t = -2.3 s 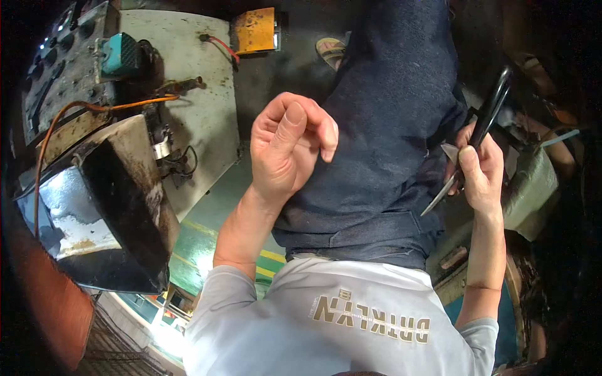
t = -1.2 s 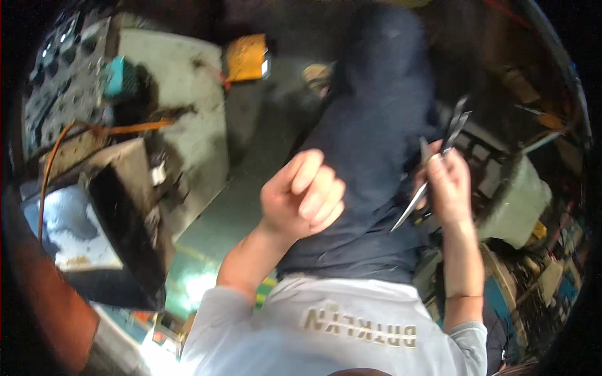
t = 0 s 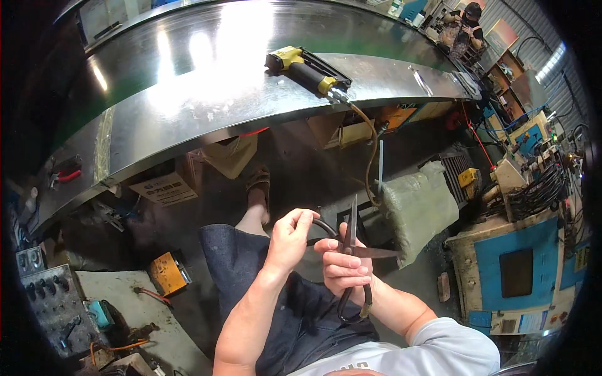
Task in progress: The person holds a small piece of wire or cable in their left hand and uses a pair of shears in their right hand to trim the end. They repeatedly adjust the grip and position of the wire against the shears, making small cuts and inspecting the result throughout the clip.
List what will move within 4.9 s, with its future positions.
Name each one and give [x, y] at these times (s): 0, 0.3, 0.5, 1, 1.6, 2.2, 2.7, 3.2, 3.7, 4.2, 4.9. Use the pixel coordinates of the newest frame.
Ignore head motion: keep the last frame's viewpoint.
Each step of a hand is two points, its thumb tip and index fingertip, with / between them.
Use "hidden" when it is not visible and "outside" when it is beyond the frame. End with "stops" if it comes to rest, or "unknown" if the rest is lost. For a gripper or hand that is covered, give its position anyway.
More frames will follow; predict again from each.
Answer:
black-handled metal shears: [347, 249] [324, 213] [310, 204] [332, 218] [338, 208] [315, 230] [301, 244] [302, 251] [303, 343] [289, 354] [277, 355]
left hand: [309, 211]/[317, 215] [279, 206]/[291, 214] [272, 205]/[283, 208] [285, 203]/[298, 198] [288, 208]/[291, 201] [217, 213]/[224, 258] [216, 215]/[222, 262] [199, 216]/[229, 235] [182, 208]/[210, 224] [208, 202]/[244, 224] [225, 222]/[240, 289]
right hand: [346, 226]/[337, 244] [340, 212]/[321, 233] [340, 220]/[319, 209] [346, 214]/[327, 191] [380, 216]/[337, 191] [331, 249]/[316, 225] [300, 275]/[299, 242] [297, 283]/[302, 252] [327, 345]/[299, 334] [308, 351]/[289, 346] [299, 342]/[295, 339]

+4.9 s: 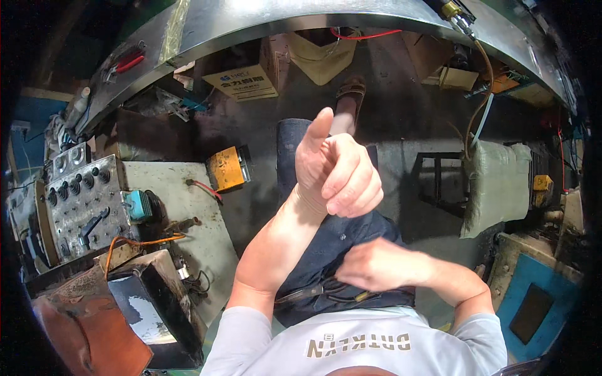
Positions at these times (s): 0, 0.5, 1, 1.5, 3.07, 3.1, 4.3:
left hand: [324, 107]/[319, 197] [335, 110]/[322, 201] [341, 111]/[324, 200] [356, 118]/[331, 203] [342, 118]/[320, 208] [342, 119]/[320, 207] [353, 117]/[347, 204]
right hand: [347, 279]/[345, 273] [365, 121]/[361, 107] [362, 121]/[358, 110] [377, 130]/[373, 117] [365, 121]/[359, 112] [365, 123]/[359, 112] [387, 121]/[382, 126]

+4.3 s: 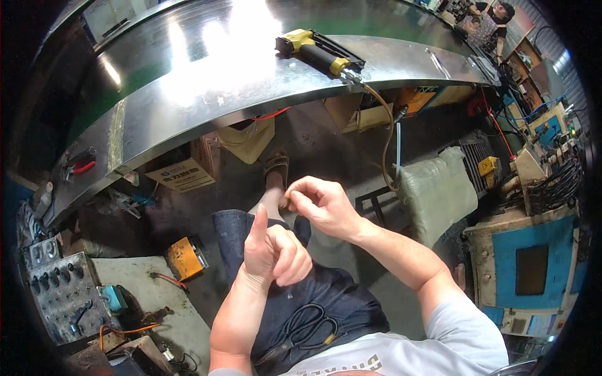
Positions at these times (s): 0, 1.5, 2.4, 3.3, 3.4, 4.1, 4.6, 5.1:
black-handled metal shears: [286, 346] [328, 327] [334, 326] [333, 326] [333, 326] [334, 326] [339, 324] [351, 253]
left hand: [257, 205]/[270, 272] [309, 219]/[307, 217] [260, 194]/[262, 196] [252, 194]/[259, 194] [252, 194]/[259, 194] [246, 193]/[254, 193] [241, 191]/[254, 198] [247, 192]/[263, 192]
right hand: [291, 196]/[290, 200] [351, 319]/[338, 311] [350, 321]/[334, 310] [349, 321]/[335, 310] [349, 321]/[335, 310] [350, 320]/[334, 310] [351, 317]/[341, 307] [336, 274]/[337, 269]

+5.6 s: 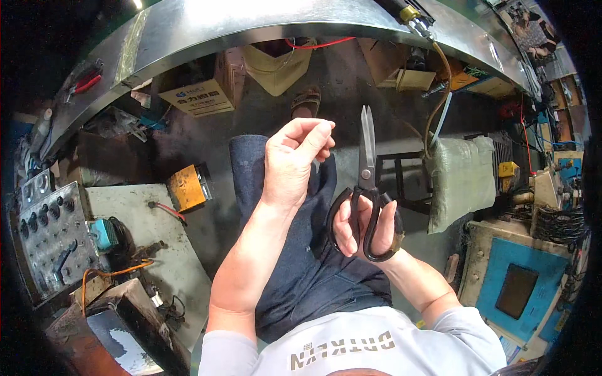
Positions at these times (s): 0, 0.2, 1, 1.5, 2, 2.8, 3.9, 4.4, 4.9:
black-handled metal shears: [366, 176] [361, 178] [356, 185] [349, 185] [343, 188] [343, 191] [337, 196] [364, 189] [367, 188]
left hand: [326, 127]/[329, 124] [329, 130]/[331, 127] [346, 144]/[356, 133] [348, 144]/[357, 133] [349, 143]/[353, 139] [339, 137]/[349, 137] [313, 125]/[332, 127] [319, 124]/[326, 122] [334, 138]/[332, 134]
right hand: [403, 200]/[345, 217] [401, 200]/[339, 222] [399, 207]/[334, 230] [356, 214]/[331, 218] [330, 220]/[336, 197] [328, 225]/[335, 188] [335, 233]/[326, 197] [376, 222]/[344, 188] [384, 223]/[347, 188]

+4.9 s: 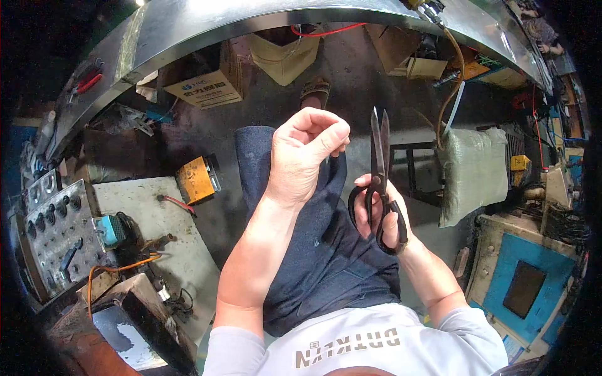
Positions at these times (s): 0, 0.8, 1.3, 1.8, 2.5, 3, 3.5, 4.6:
black-handled metal shears: [377, 181] [376, 183] [374, 185] [373, 186] [365, 197] [365, 209] [336, 252] [344, 264]
left hand: [342, 129]/[339, 124] [351, 137]/[341, 124] [351, 138]/[340, 125] [347, 135]/[340, 127] [276, 110]/[274, 159] [263, 208]/[259, 261] [275, 235]/[271, 286] [331, 268]/[335, 258]
right hand: [395, 220]/[356, 181] [398, 220]/[354, 182] [395, 222]/[354, 184] [392, 224]/[351, 186] [391, 233]/[342, 197] [407, 223]/[339, 220] [376, 253]/[328, 266] [395, 263]/[323, 270]

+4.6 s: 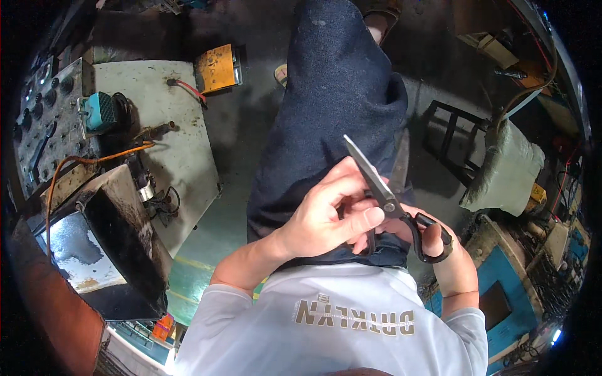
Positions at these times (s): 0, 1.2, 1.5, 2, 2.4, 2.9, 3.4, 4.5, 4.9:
black-handled metal shears: [390, 207] [370, 198] [379, 202] [418, 176] [394, 176] [383, 165] [373, 157] stops
left hand: [376, 207]/[382, 195] [356, 184]/[367, 184] [364, 197]/[372, 180] [294, 163]/[298, 214] [294, 162]/[280, 215] [283, 162]/[278, 186] [280, 153]/[268, 177] [281, 157]/[273, 180] [280, 157]/[272, 182]
right hand: [456, 232]/[356, 204] [367, 246]/[377, 184] [357, 225]/[355, 173] [404, 174]/[380, 158] [359, 184]/[345, 167] [350, 165]/[339, 160] [339, 158]/[333, 158] stops

